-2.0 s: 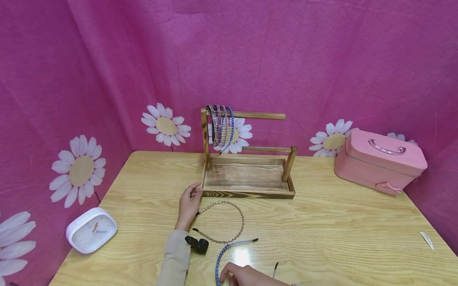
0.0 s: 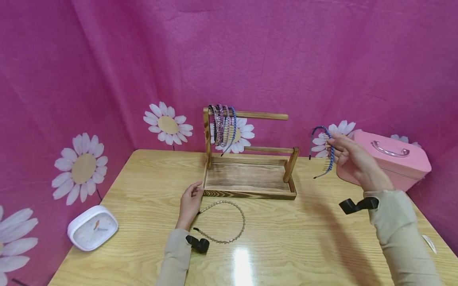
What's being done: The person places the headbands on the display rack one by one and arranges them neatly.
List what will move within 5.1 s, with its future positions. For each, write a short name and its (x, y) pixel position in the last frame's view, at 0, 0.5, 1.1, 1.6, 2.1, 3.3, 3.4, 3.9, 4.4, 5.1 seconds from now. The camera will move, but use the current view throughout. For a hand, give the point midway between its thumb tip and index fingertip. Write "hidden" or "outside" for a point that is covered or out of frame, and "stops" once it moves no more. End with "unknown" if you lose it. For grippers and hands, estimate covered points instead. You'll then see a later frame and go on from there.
blue toothed headband: (330, 148) (313, 116) (280, 113) (246, 122) (239, 125) stops
right hand: (328, 137) (312, 108) (281, 106) (250, 116) (244, 120) (241, 170) (240, 179) (242, 208) (246, 217) (249, 226)

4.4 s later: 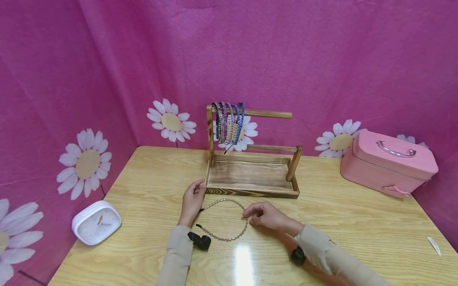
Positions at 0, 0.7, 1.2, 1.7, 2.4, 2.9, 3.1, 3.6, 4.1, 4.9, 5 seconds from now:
thin gold beaded headband: (247, 219) (252, 224) (250, 245) (243, 242) (269, 211) (311, 188) (324, 170) (323, 138) (308, 113) (258, 120) (253, 120)
right hand: (248, 215) (251, 224) (254, 242) (250, 244) (267, 201) (309, 179) (321, 163) (322, 127) (308, 104) (260, 111) (257, 111)

